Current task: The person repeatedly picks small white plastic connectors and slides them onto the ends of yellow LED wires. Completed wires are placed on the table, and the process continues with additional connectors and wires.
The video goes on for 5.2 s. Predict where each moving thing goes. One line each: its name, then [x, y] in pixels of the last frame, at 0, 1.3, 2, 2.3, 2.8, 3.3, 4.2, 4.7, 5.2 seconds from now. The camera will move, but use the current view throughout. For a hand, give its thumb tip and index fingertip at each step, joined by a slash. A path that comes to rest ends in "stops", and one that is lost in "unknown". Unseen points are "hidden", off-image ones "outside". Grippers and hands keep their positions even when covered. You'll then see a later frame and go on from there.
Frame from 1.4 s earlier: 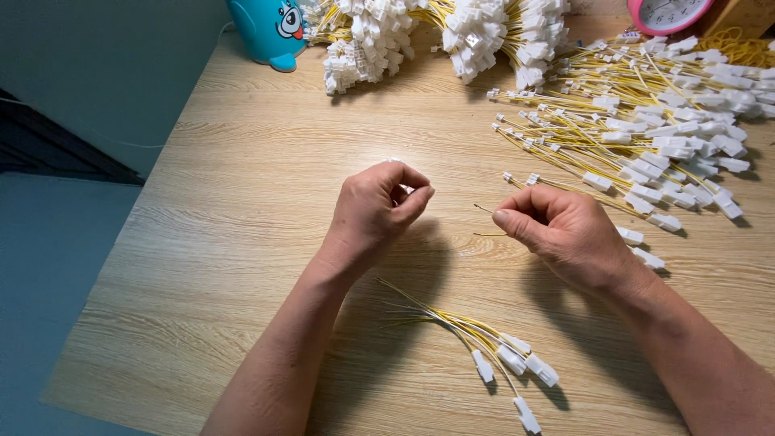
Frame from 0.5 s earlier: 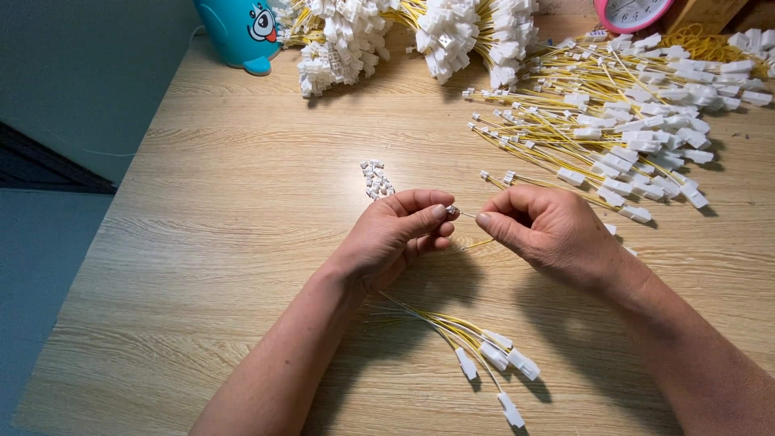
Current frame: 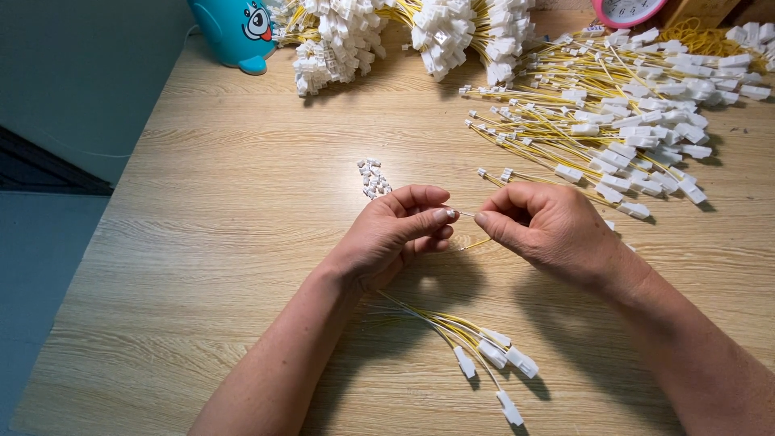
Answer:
yellow and white wire pair with white plug: [489, 230] [504, 228] [505, 228] [504, 226] [497, 210] [502, 213] [504, 217] stops
left hand: [443, 212]/[446, 199] [449, 222]/[448, 203] [454, 226]/[451, 206] [454, 221]/[451, 202] [441, 211]/[439, 195] [444, 209]/[445, 195] [446, 219]/[445, 203] [454, 221]/[450, 205] [456, 220]/[455, 206]
right hand: [479, 221]/[479, 222] [487, 227]/[488, 229] [481, 230]/[479, 228] [477, 224]/[475, 224] [476, 212]/[469, 206] [473, 211]/[479, 210] [476, 215]/[484, 215] stops

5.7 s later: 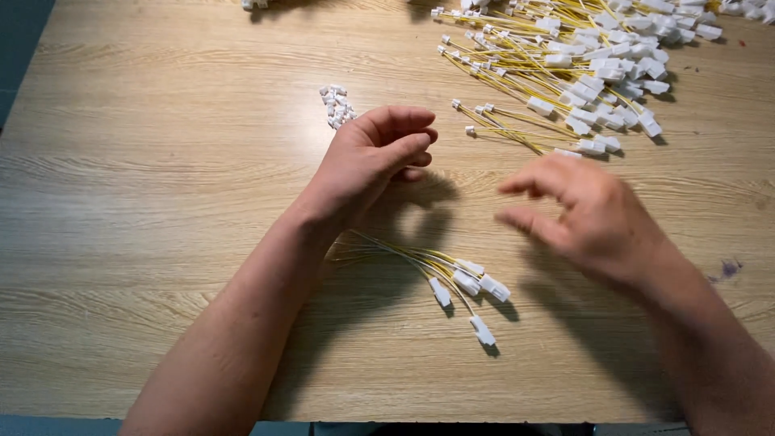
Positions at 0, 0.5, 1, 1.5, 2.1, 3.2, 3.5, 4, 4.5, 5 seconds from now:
yellow and white wire pair with white plug: [430, 254] [474, 233] [555, 85] [443, 141] [445, 126] [455, 136] [467, 132] [464, 143] [470, 153] [469, 156]
left hand: [428, 139]/[431, 121] [484, 272]/[483, 242] [440, 108]/[393, 63] [483, 135]/[482, 147] [395, 88]/[399, 106] [425, 111]/[421, 114] [436, 121]/[432, 125] [439, 137]/[434, 149] [367, 112]/[370, 103] [377, 117]/[374, 120]
right hand: [502, 219]/[503, 195] [519, 258]/[527, 251] [631, 125]/[685, 131] [517, 162]/[525, 163] [529, 156]/[534, 170] [440, 128]/[438, 128] [457, 126]/[457, 131] [456, 150]/[454, 145] stops

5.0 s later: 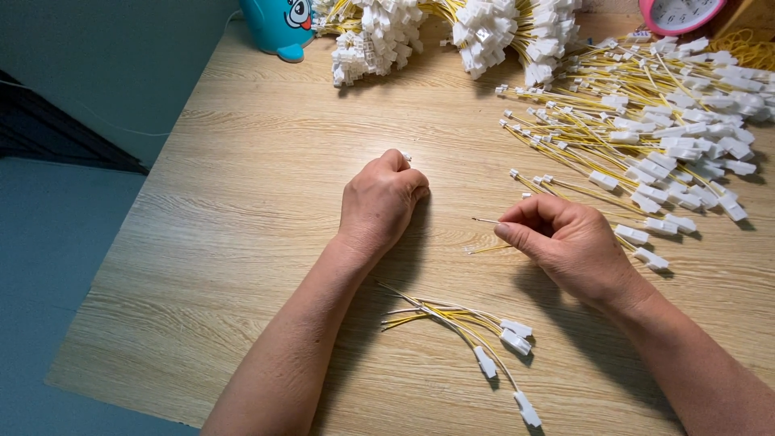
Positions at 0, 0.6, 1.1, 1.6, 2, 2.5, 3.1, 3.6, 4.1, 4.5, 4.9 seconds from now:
yellow and white wire pair with white plug: [511, 236] [511, 239] [508, 241] [516, 237] [526, 234] [528, 235] [531, 236] [537, 233] stops
small white plastic connector: hidden hidden hidden [454, 204] [477, 212] [476, 211] [480, 217] [482, 223] [484, 231] [490, 227] [492, 229]
left hand: [425, 188]/[422, 191] [395, 196]/[392, 192] [401, 204]/[396, 203] [453, 209]/[449, 199] [476, 221]/[475, 205] [471, 212]/[480, 202] [479, 221]/[480, 195] [482, 226]/[481, 199] [484, 236]/[484, 208] [486, 228]/[486, 206] [489, 227]/[486, 205]
right hand: [500, 229]/[503, 222] [501, 231]/[501, 223] [497, 235]/[499, 234] [502, 229]/[504, 222] [512, 222]/[511, 223] [515, 225]/[512, 225] [519, 228]/[516, 226] [515, 231]/[514, 229] [512, 240]/[508, 238] [510, 236]/[510, 237] [506, 237]/[508, 238]

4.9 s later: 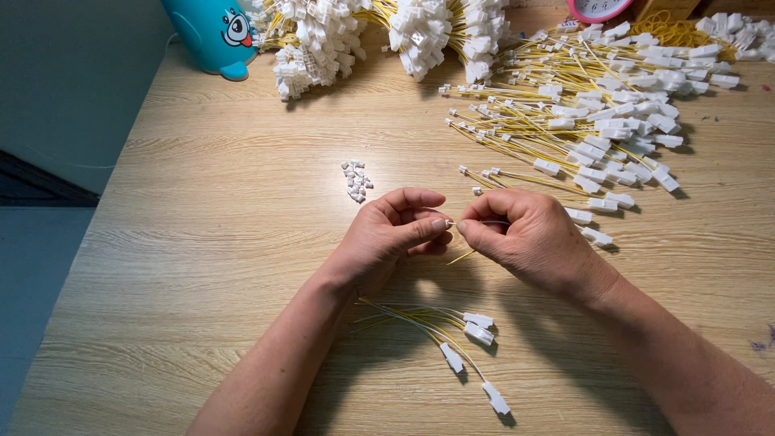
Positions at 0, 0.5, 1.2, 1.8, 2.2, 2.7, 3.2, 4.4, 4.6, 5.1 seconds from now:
yellow and white wire pair with white plug: [489, 225] [468, 220] [481, 211] [485, 217] [487, 221] [485, 222] [484, 221] stops
small white plastic connector: [447, 224] [428, 204] [437, 207] [443, 216] [445, 221] [446, 221] [445, 219] [443, 217] [426, 205] [439, 215]
left hand: [443, 223]/[439, 202] [420, 203]/[419, 187] [428, 207]/[427, 191] [432, 215]/[434, 200] [435, 219]/[434, 201] [437, 219]/[437, 202] [437, 217]/[436, 200] [433, 215]/[428, 196] [416, 205]/[413, 187] [428, 212]/[428, 195]
right hand: [460, 230]/[461, 232] [459, 217]/[455, 218] [456, 212]/[464, 212] [460, 215]/[467, 220] [462, 219]/[468, 222] [458, 219]/[467, 221] [455, 218]/[463, 221] [453, 216]/[462, 222] [468, 207]/[474, 209] [456, 215]/[462, 217]

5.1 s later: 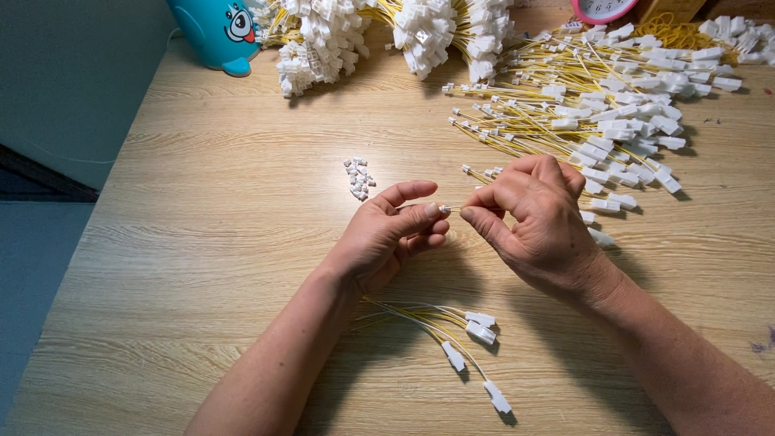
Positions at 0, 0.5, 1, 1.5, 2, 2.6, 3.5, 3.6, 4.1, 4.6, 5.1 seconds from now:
yellow and white wire pair with white plug: [487, 211] [487, 213] [488, 214] [488, 214] [490, 215] [492, 215] [529, 192] [534, 195] [514, 206] [514, 206] hidden
small white plastic connector: [444, 210] [446, 213] [447, 214] [446, 213] [447, 215] [449, 217] [486, 182] [496, 189] [459, 186] [459, 186] hidden
yellow and white wire pair with white plug: [447, 334] [447, 334] [447, 334] [447, 334] [447, 334] [447, 334] [447, 334] [447, 334] [447, 334] [489, 315] [476, 180]
left hand: [433, 206]/[433, 190] [435, 210]/[436, 193] [435, 211]/[436, 196] [434, 211]/[436, 195] [436, 214]/[437, 197] [440, 215]/[440, 196] [444, 207]/[438, 182] [445, 215]/[441, 188] [441, 288]/[448, 267] [470, 360]/[492, 326] [478, 219]/[486, 197]
right hand: [462, 209]/[468, 211] [462, 211]/[469, 211] [463, 211]/[471, 215] [464, 210]/[471, 216] [465, 213]/[471, 216] [468, 212]/[477, 218] [493, 190]/[500, 185] [500, 194]/[508, 177] [482, 338]/[484, 317] [531, 363]/[551, 363] [524, 234]/[519, 237]

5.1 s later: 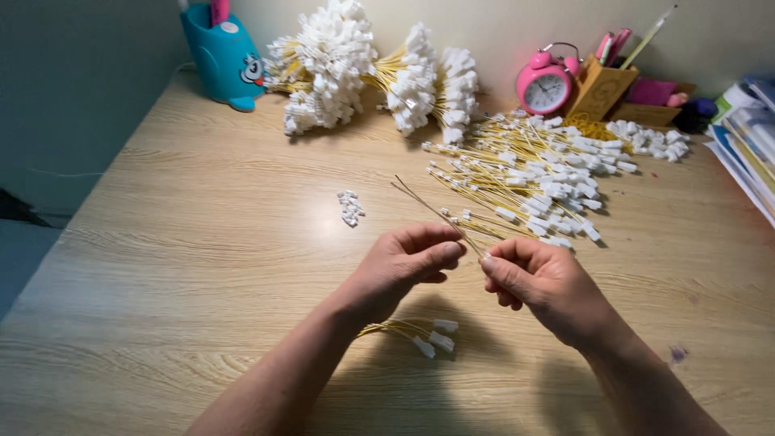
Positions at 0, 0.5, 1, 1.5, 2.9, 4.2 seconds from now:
yellow and white wire pair with white plug: [451, 222] [431, 236] [434, 241] [439, 244] [424, 259] [441, 249]
left hand: [456, 248]/[459, 234] [424, 218]/[423, 233] [400, 208]/[403, 223] [415, 222]/[409, 233] [349, 219]/[349, 217] [398, 245]/[393, 219]
right hand: [487, 263]/[483, 266] [467, 263]/[463, 269] [452, 267]/[441, 253] [426, 223]/[428, 236] [411, 249]/[418, 260] [423, 241]/[423, 237]

